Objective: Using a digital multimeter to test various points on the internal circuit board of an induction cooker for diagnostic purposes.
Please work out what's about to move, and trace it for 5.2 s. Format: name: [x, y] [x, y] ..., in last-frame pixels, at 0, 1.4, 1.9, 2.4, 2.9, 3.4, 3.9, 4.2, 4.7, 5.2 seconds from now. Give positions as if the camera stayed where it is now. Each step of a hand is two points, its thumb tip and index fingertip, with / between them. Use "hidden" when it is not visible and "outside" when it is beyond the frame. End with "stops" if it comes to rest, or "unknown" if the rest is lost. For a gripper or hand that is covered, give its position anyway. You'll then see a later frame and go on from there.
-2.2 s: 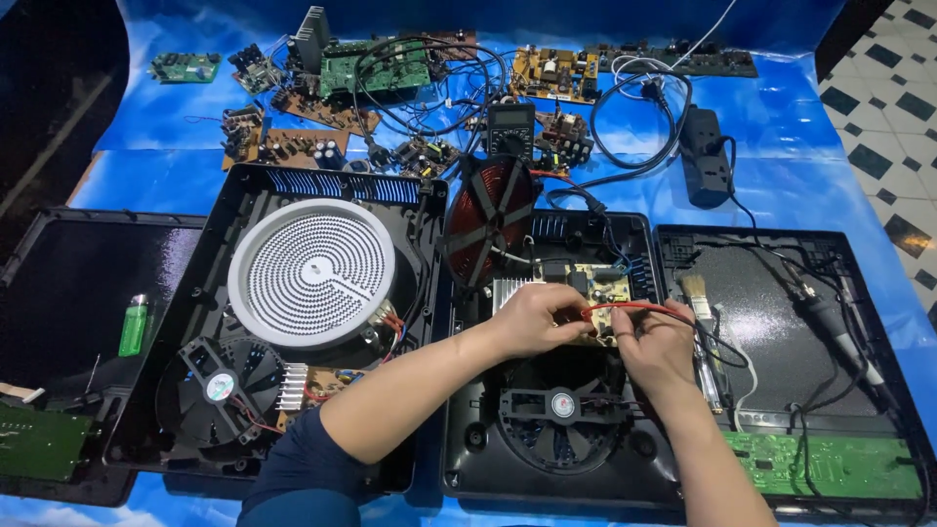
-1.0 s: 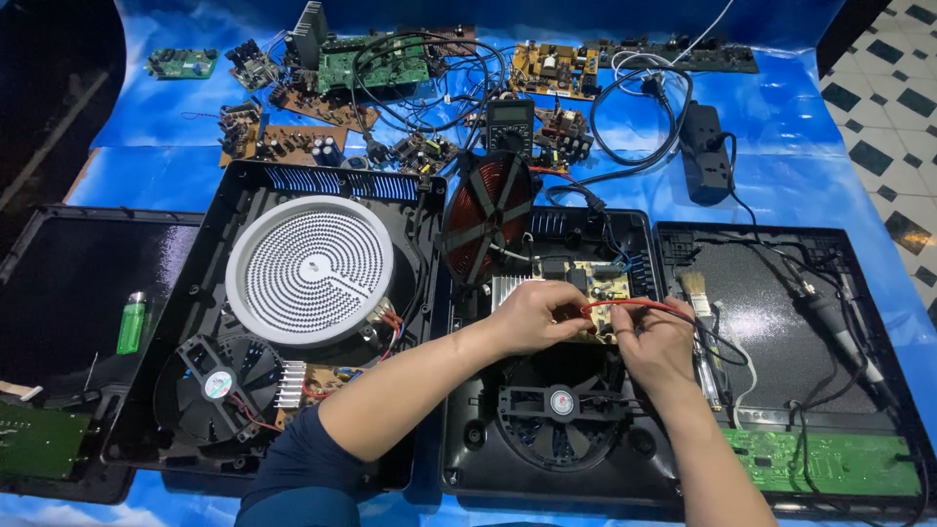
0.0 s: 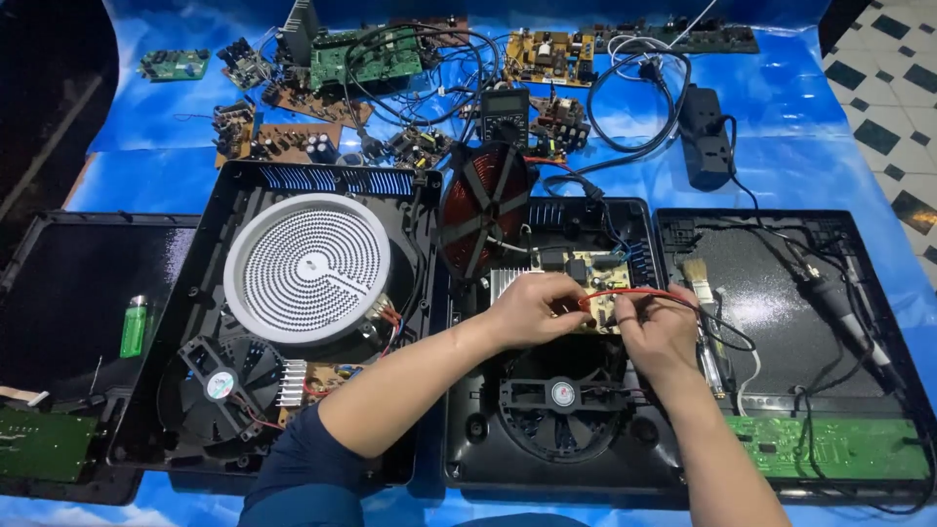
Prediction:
red multimeter probe: [583, 302] [584, 302] [620, 290] [621, 292] [620, 295] [620, 296] [616, 288] [616, 290] [616, 290] [619, 299]
black multimeter probe: [643, 302] [646, 303] [663, 296] stops
left hand: [587, 315]/[587, 301] [587, 315]/[589, 302] [620, 304]/[619, 295] [621, 309]/[621, 297] [623, 311]/[620, 301] [621, 309]/[622, 299] [618, 302]/[619, 289] [619, 303]/[621, 292] [617, 302]/[618, 291] [624, 310]/[624, 300]
right hand: [617, 302]/[619, 302] [619, 300]/[621, 305] [644, 295]/[640, 305] [642, 298]/[641, 305] [645, 296]/[645, 307] [646, 299]/[645, 306] [644, 292]/[642, 298] [642, 293]/[642, 295] [639, 294]/[641, 296] [648, 297]/[645, 305]

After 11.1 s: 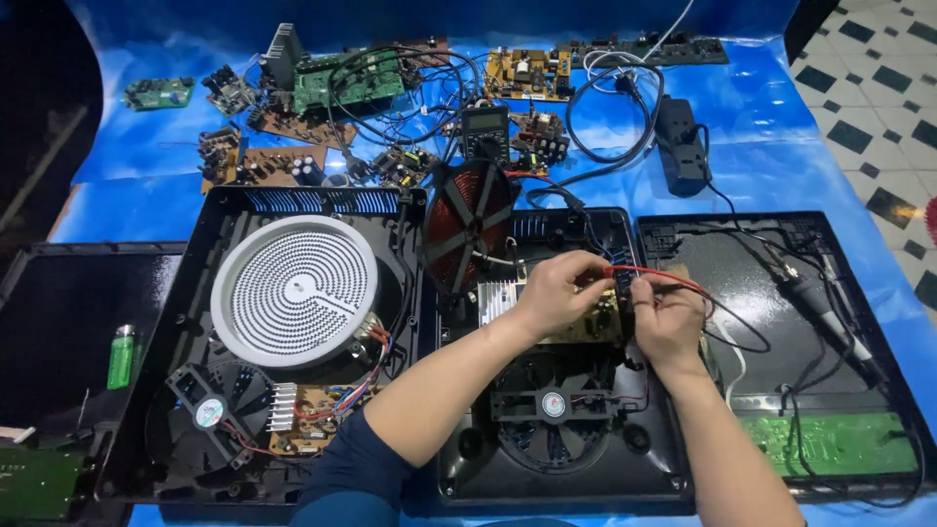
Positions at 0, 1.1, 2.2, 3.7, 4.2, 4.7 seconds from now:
red multimeter probe: [605, 271] [617, 251] [610, 247] [601, 247] stops
black multimeter probe: [657, 288] [658, 287] [663, 266] [646, 272] [644, 273] [640, 277]
left hand: [609, 282]/[611, 269] [620, 261]/[623, 244] [612, 257]/[617, 245] [604, 258]/[607, 245] stops
right hand: [638, 281]/[637, 284] [630, 280]/[631, 285] [640, 264]/[636, 270] [625, 266]/[622, 271] stops

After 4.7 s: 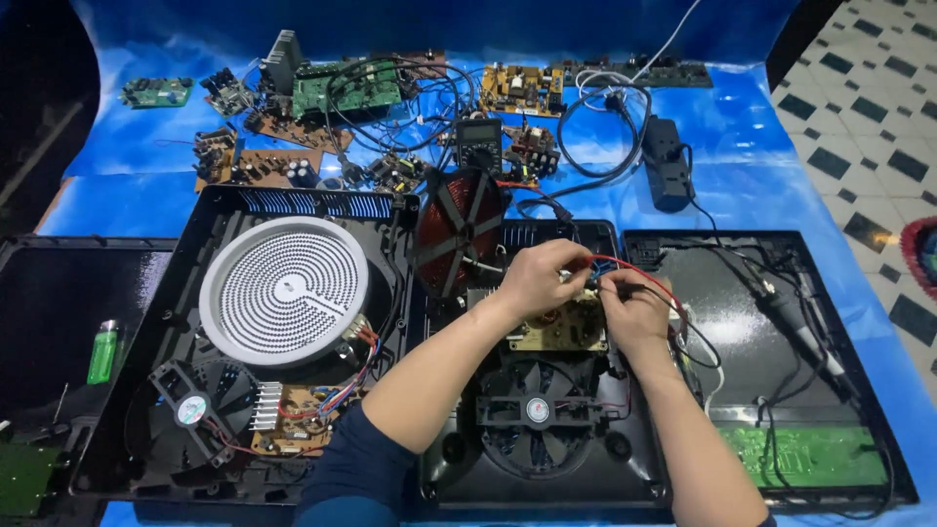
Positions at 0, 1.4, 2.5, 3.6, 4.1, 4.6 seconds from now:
red multimeter probe: [584, 262] [587, 258] [585, 262] [566, 244] [559, 242] [556, 234]
left hand: [588, 272]/[592, 259] [588, 273]/[593, 259] [587, 275]/[592, 258] [571, 258]/[566, 251] [565, 253]/[558, 248] [564, 249]/[560, 240]
right hand: [606, 281]/[605, 279] [613, 279]/[616, 288] [589, 287]/[595, 288] [589, 275]/[594, 280] [588, 274]/[592, 282] [582, 285]/[587, 281]

